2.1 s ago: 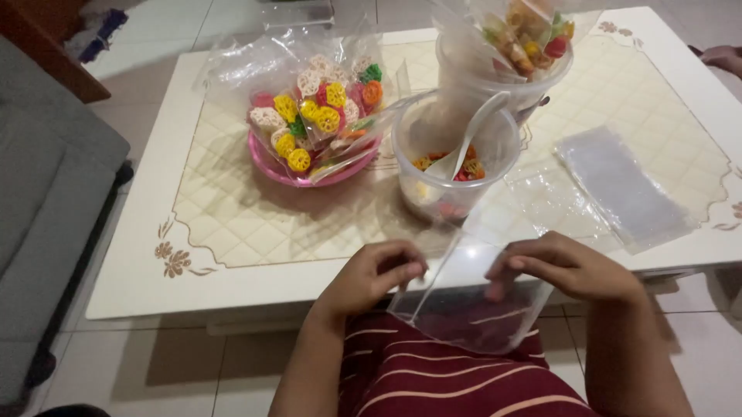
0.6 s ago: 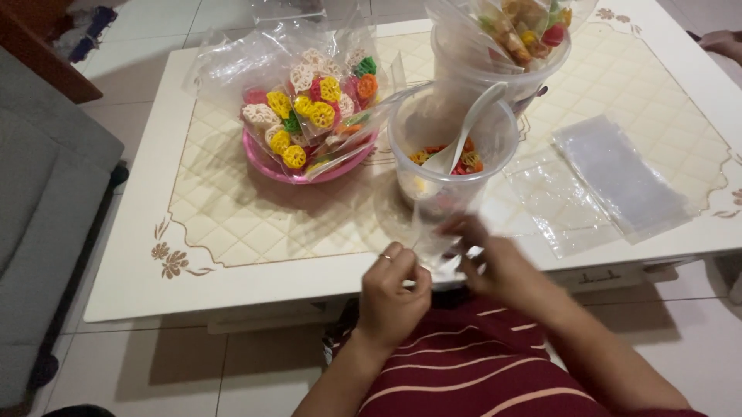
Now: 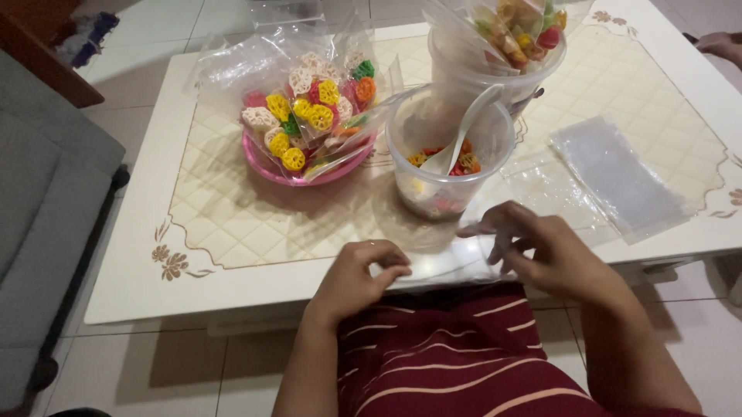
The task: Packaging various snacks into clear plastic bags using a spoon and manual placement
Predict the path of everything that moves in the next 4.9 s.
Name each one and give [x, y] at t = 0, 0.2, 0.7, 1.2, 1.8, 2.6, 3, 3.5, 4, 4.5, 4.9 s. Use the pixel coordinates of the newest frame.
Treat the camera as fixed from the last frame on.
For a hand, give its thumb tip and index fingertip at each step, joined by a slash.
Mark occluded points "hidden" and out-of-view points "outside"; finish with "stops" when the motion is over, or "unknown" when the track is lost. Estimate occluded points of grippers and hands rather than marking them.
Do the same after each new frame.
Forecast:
clear plastic bag: [446, 264] [437, 260] [448, 292] [435, 294] [358, 278] [390, 251] [372, 262] [383, 261] [392, 259] [385, 262] [386, 262]
white plastic spoon: [453, 146] [453, 146] [453, 146] [453, 146] [450, 157] [470, 126] [447, 157] [487, 145] [457, 132] [446, 152] [461, 143]
left hand: [411, 272]/[409, 266] [414, 298]/[401, 239] [447, 331]/[468, 229] [433, 341]/[450, 261] [381, 303]/[363, 225] [422, 253]/[385, 206] [406, 262]/[369, 207] [412, 262]/[385, 213] [422, 260]/[395, 217] [415, 265]/[380, 211] [414, 261]/[390, 216]
right hand: [502, 250]/[475, 205] [497, 263]/[465, 236] [462, 263]/[453, 238] [481, 187]/[469, 177] [470, 146]/[454, 144] [506, 117]/[495, 111] [458, 149]/[459, 146] [527, 140]/[522, 128] [495, 133]/[490, 122] [463, 143]/[462, 141] [494, 136]/[491, 125]

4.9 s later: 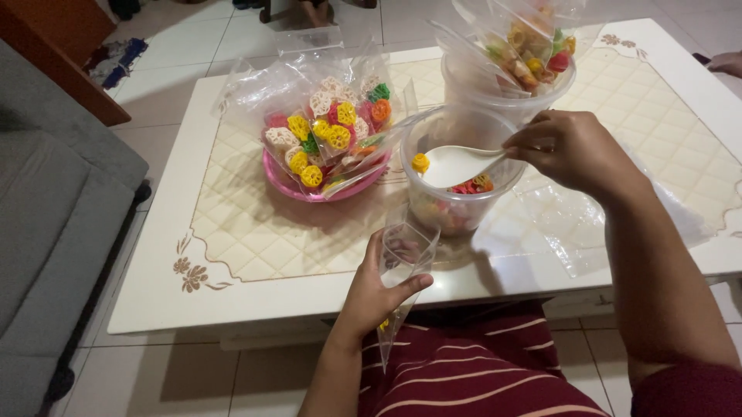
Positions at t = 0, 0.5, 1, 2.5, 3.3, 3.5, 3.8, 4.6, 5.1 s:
white plastic spoon: [475, 162] [468, 160] [466, 179] [490, 179] [470, 184] [473, 181] [462, 158] [479, 184] [470, 169]
right hand: [509, 156]/[505, 145] [516, 161]/[510, 151] [478, 166]/[476, 166] [506, 163]/[506, 166] [504, 174]/[498, 162] [512, 170]/[506, 157] [503, 150]/[506, 151] [514, 173]/[512, 165] [504, 161]/[499, 154]

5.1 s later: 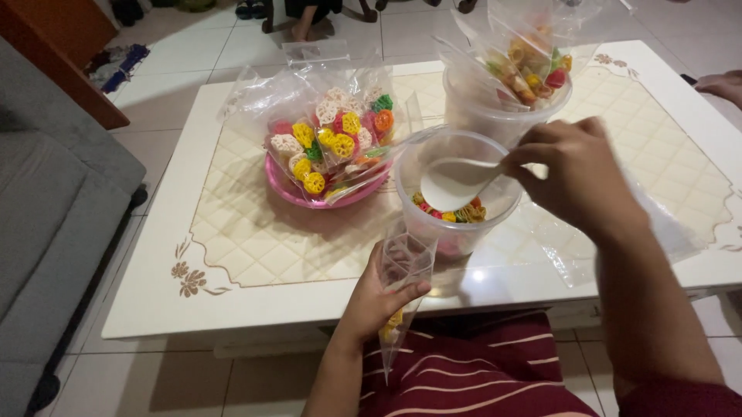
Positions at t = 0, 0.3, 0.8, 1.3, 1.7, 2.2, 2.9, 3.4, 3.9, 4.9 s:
white plastic spoon: [473, 178] [459, 204] [466, 187] [473, 178] [469, 196] [465, 199] [460, 187] [465, 197] [480, 181] [473, 194]
right hand: [507, 171]/[502, 165] [474, 192]/[468, 196] [497, 182]/[496, 176] [508, 180]/[509, 170] [495, 183]/[490, 183] [495, 189]/[491, 181] [481, 172]/[480, 177] [492, 185]/[484, 182] [519, 177]/[522, 172] [502, 181]/[498, 174]

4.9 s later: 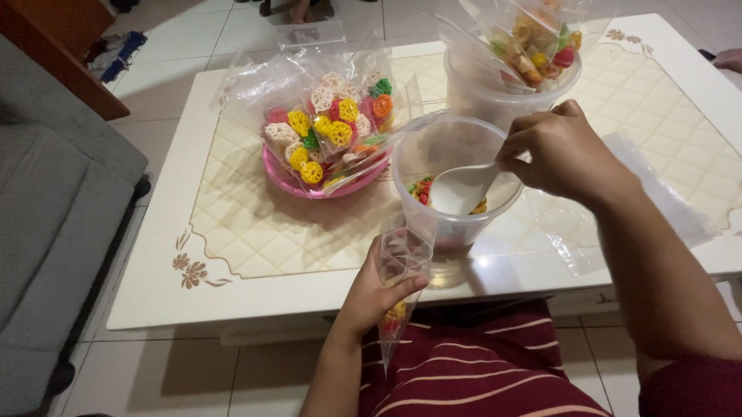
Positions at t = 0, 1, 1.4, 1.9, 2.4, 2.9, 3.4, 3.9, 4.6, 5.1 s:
white plastic spoon: [474, 183] [479, 167] [487, 148] [470, 159] [461, 196] [486, 176] [473, 188] [459, 192] [451, 189] [464, 190]
right hand: [504, 169]/[500, 162] [516, 159]/[513, 146] [526, 148]/[523, 136] [507, 161]/[508, 152] [481, 188]/[477, 182] [527, 171]/[525, 160] [515, 180]/[515, 174] [501, 185]/[500, 176] [497, 187]/[499, 178] [484, 171]/[480, 174]

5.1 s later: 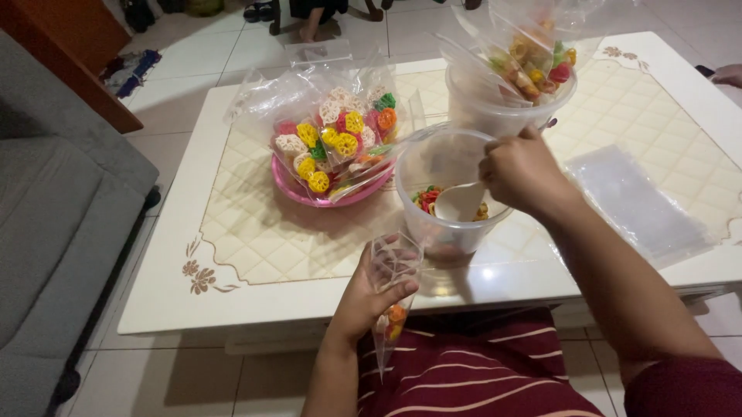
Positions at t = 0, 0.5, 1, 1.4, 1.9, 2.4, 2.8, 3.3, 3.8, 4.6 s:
clear plastic bag: [392, 293] [396, 294] [411, 295] [389, 291] [336, 290] [367, 292] [386, 284] [387, 291] [387, 290] [401, 291]
white plastic spoon: [467, 198] [469, 191] [490, 181] [482, 172] [472, 206] [476, 208] [472, 198] [457, 201] [455, 195] [478, 182]
left hand: [419, 284]/[396, 234] [420, 286]/[402, 242] [436, 289]/[421, 246] [415, 284]/[397, 237] [251, 285]/[309, 209] [373, 314]/[376, 234] [408, 292]/[391, 231] [411, 296]/[394, 236] [410, 294]/[394, 235] [426, 292]/[408, 238]
right hand: [486, 180]/[483, 182] [499, 178]/[497, 170] [527, 176]/[528, 169] [521, 174]/[519, 163] [497, 191]/[495, 186] [493, 216]/[491, 205] [502, 181]/[496, 180] [481, 186]/[469, 186] [487, 185]/[475, 184] [538, 190]/[531, 174]

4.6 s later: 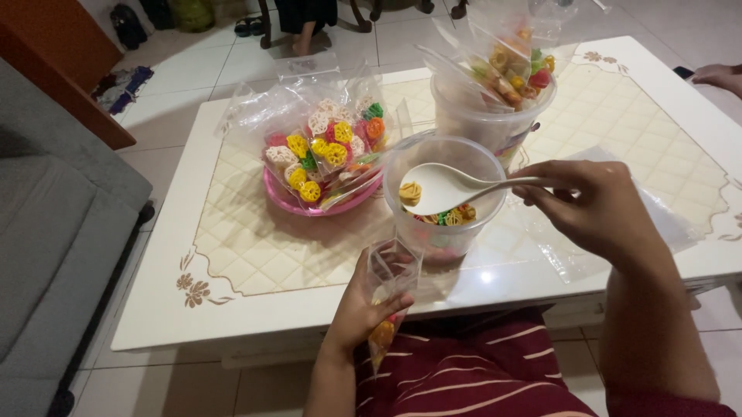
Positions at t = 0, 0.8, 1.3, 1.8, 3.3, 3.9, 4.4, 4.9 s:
clear plastic bag: [391, 297] [388, 299] [387, 298] [385, 297] [374, 296] [382, 296] stops
white plastic spoon: [461, 188] [461, 189] [446, 205] [440, 195] [456, 199] [448, 209] [444, 211] [448, 196]
left hand: [415, 297]/[396, 244] [410, 294]/[391, 246] [408, 294]/[389, 245] [407, 294]/[389, 246] [397, 287]/[379, 243] [404, 291]/[387, 243] stops
right hand: [519, 193]/[512, 177] [481, 182]/[475, 180] [464, 194]/[457, 195] [469, 190]/[471, 182] [480, 194]/[478, 191] [470, 203]/[468, 199] [462, 205]/[455, 204] [496, 187]/[493, 181]

